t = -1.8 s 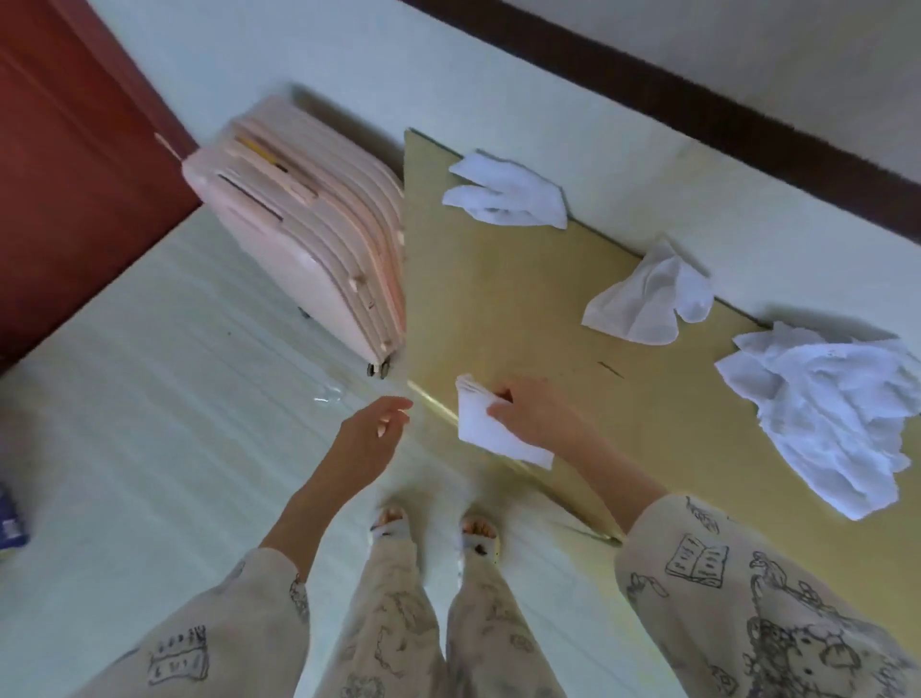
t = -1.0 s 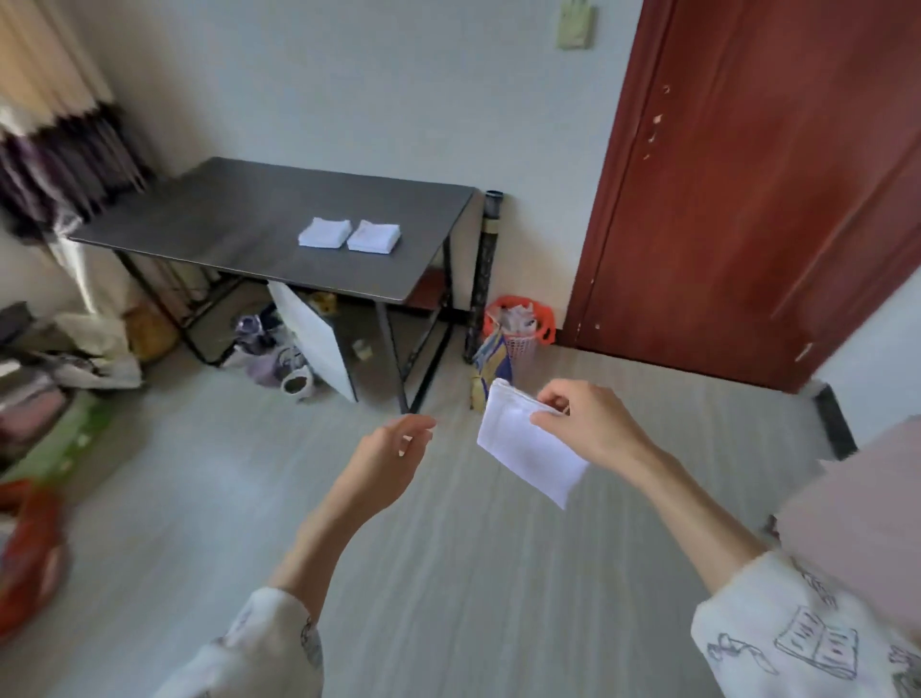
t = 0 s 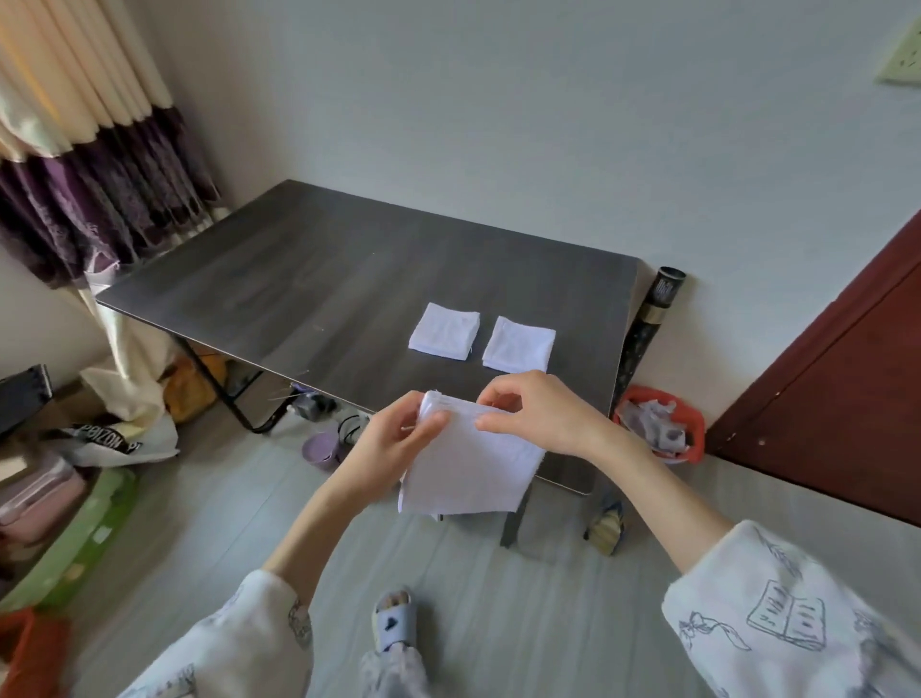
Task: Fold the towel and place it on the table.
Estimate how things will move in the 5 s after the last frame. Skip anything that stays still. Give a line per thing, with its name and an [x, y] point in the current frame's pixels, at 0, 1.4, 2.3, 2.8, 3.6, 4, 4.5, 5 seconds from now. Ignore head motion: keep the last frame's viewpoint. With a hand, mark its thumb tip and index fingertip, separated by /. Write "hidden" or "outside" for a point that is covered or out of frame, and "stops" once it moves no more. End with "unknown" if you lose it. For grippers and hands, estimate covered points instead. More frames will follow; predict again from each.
small white towel: [463, 461] [445, 322] [444, 326] [444, 305] hidden hidden hidden hidden
left hand: [449, 412]/[445, 425] [430, 298]/[431, 307] [430, 301]/[427, 312] [433, 288]/[438, 288] [757, 689]/outside outside unknown
right hand: [471, 420]/[473, 418] [476, 313]/[474, 323] [471, 319]/[474, 327] [489, 314]/[494, 325] outside unknown

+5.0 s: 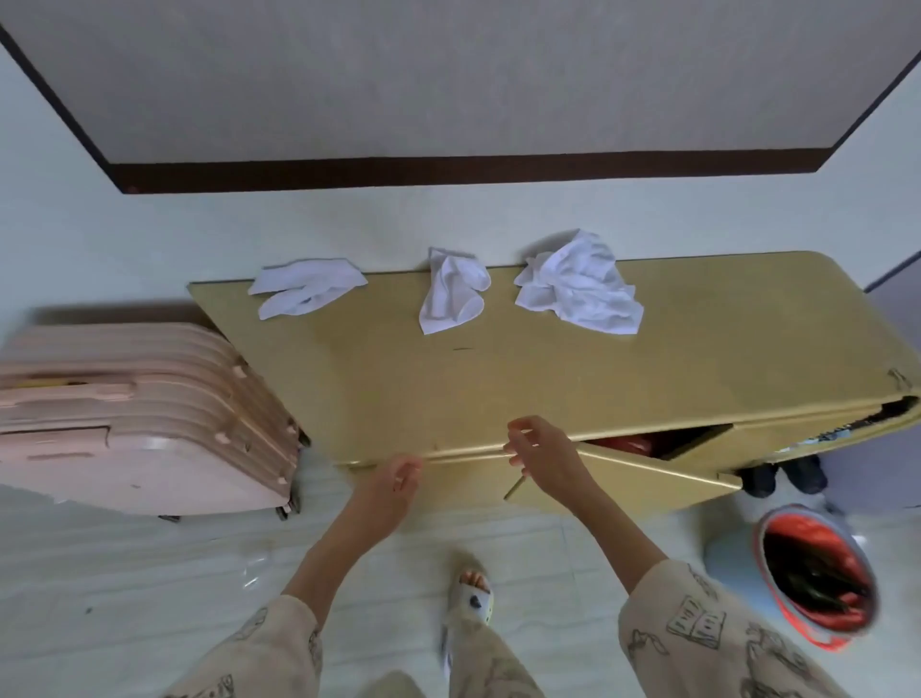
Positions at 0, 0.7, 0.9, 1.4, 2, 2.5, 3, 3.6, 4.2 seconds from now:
small white towel: [453, 291] [453, 291] [457, 284] [492, 259] [486, 286] [469, 253] [470, 300] [472, 370] [478, 377]
left hand: [417, 466]/[428, 466] [455, 309]/[446, 299] [466, 307]/[452, 288] [486, 246]/[487, 248] [486, 204]/[485, 209] [423, 175]/[418, 185] [403, 311]/[399, 311] [406, 366]/[402, 368] [414, 374]/[411, 373]
right hand: [509, 432]/[504, 429] [503, 385]/[521, 348] [506, 387]/[520, 352] [471, 281]/[506, 282] [510, 272]/[506, 265] [550, 221]/[546, 236] [544, 303]/[534, 306] [558, 386]/[524, 364] [535, 367]/[544, 377]

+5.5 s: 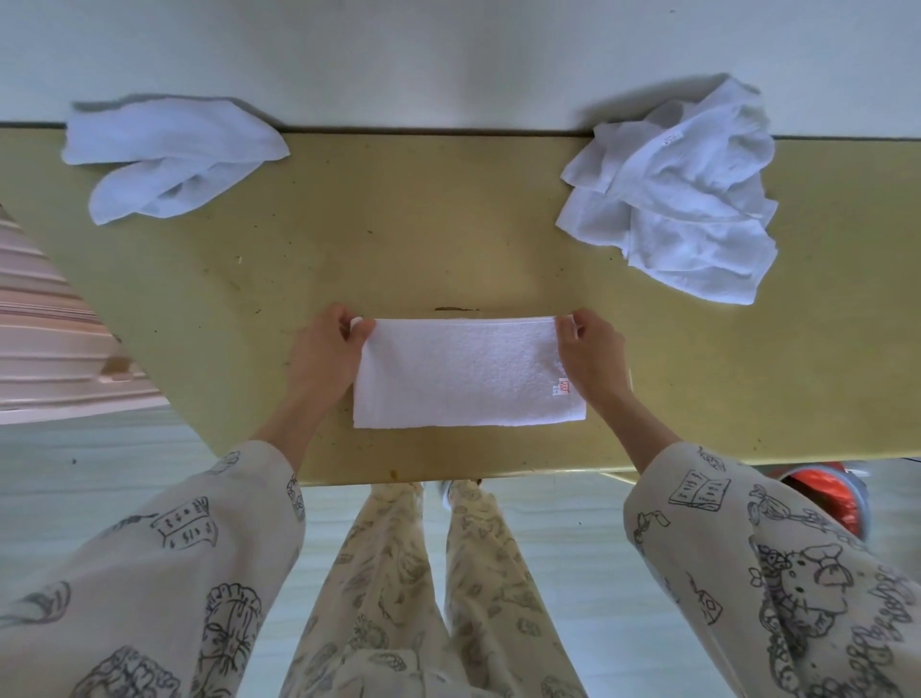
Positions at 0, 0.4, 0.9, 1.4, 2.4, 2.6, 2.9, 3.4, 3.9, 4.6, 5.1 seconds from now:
small white towel: [463, 371] [463, 372] [463, 372] [466, 371] [463, 371] [462, 371] [461, 370] [464, 370] [537, 368] [515, 393] [510, 395]
left hand: [364, 316]/[356, 328] [364, 315]/[350, 330] [358, 317]/[347, 330] [437, 379]/[434, 340] [380, 360]/[336, 361] [382, 355]/[358, 362] [380, 345]/[356, 345] [357, 328]/[356, 338] [548, 322]/[537, 330] [473, 366]/[471, 351] [493, 340]/[492, 336]
right hand: [569, 316]/[564, 340] [573, 313]/[572, 324] [581, 315]/[578, 324] [489, 373]/[500, 333] [493, 372]/[514, 323] [492, 373]/[512, 324] [492, 373]/[513, 324] [490, 373]/[511, 324] [580, 377]/[562, 377] [548, 367]/[544, 346] [559, 372]/[555, 376]

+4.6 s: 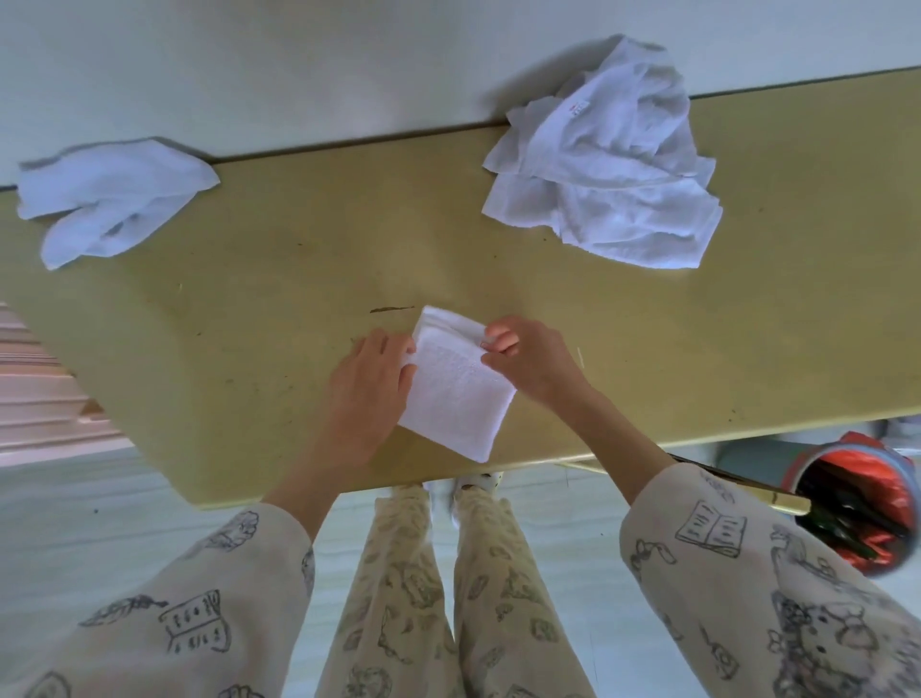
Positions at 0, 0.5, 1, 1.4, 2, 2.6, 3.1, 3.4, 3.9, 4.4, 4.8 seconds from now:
small white towel: [456, 386] [452, 389] [450, 390] [458, 385] [468, 369] [470, 366] stops
left hand: [408, 362]/[406, 347] [429, 334]/[428, 330] [437, 320]/[440, 317] [431, 324]/[434, 324] [432, 307]/[436, 307] [430, 313]/[425, 293] [468, 368]/[494, 331] [473, 370]/[499, 319] [476, 369]/[500, 320] [480, 370]/[501, 321] [497, 398]/[492, 327]
right hand: [486, 355]/[484, 334] [500, 360]/[495, 363] [499, 362]/[497, 358] [509, 354]/[512, 352] [519, 322]/[520, 329] [516, 316]/[523, 323] [527, 331]/[527, 347] [516, 392]/[512, 401] [516, 404]/[548, 442] [530, 390]/[532, 413] [549, 379]/[543, 388]

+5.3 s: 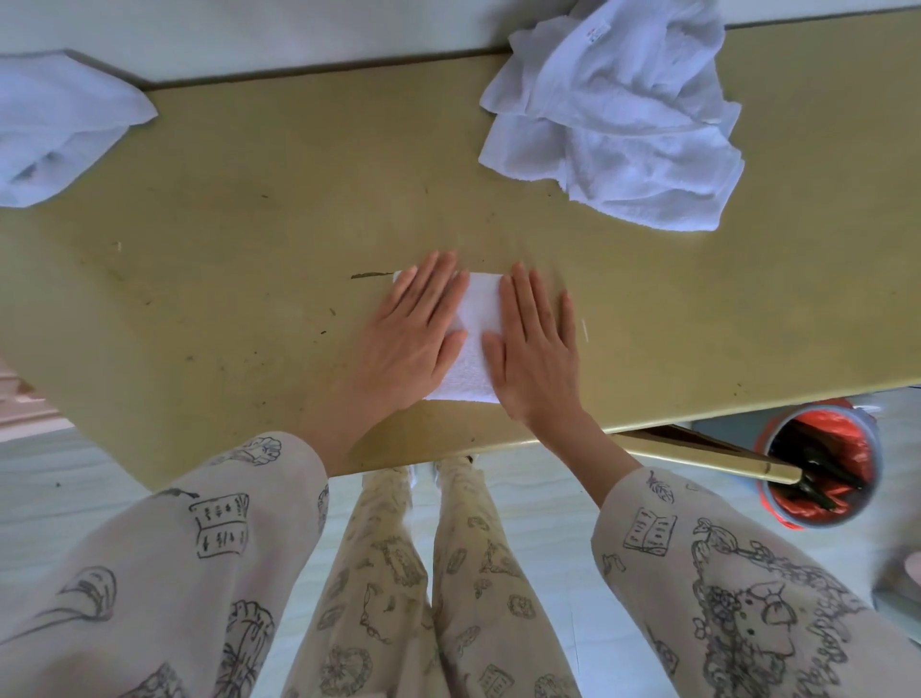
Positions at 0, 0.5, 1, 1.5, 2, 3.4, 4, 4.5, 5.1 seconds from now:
small white towel: [468, 337] [460, 337] [445, 377] [331, 398] outside outside outside outside outside
left hand: [461, 323]/[456, 269] [397, 293]/[400, 246] [313, 387]/[320, 347] [192, 569]/[204, 527] outside outside outside outside outside
right hand: [491, 329]/[510, 283] [475, 296]/[495, 265] [425, 342]/[445, 318] [278, 453]/[296, 443] outside outside outside outside outside

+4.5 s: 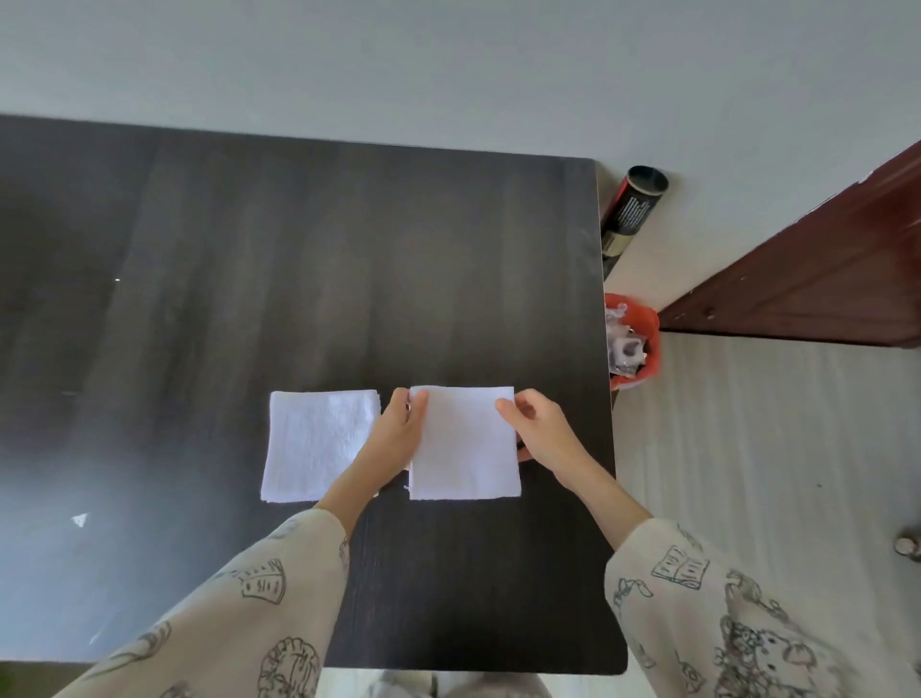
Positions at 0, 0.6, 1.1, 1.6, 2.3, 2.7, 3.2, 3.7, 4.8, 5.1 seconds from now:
small white towel: [463, 442] [462, 442] [462, 439] [464, 409] [464, 409] hidden hidden hidden hidden hidden
left hand: [421, 388]/[419, 415] [425, 387]/[419, 407] [426, 388]/[415, 403] [429, 481]/[436, 462] outside outside outside outside outside outside
right hand: [499, 399]/[503, 405] [498, 396]/[506, 404] [503, 396]/[509, 402] [554, 491]/[553, 480] outside outside outside outside outside outside

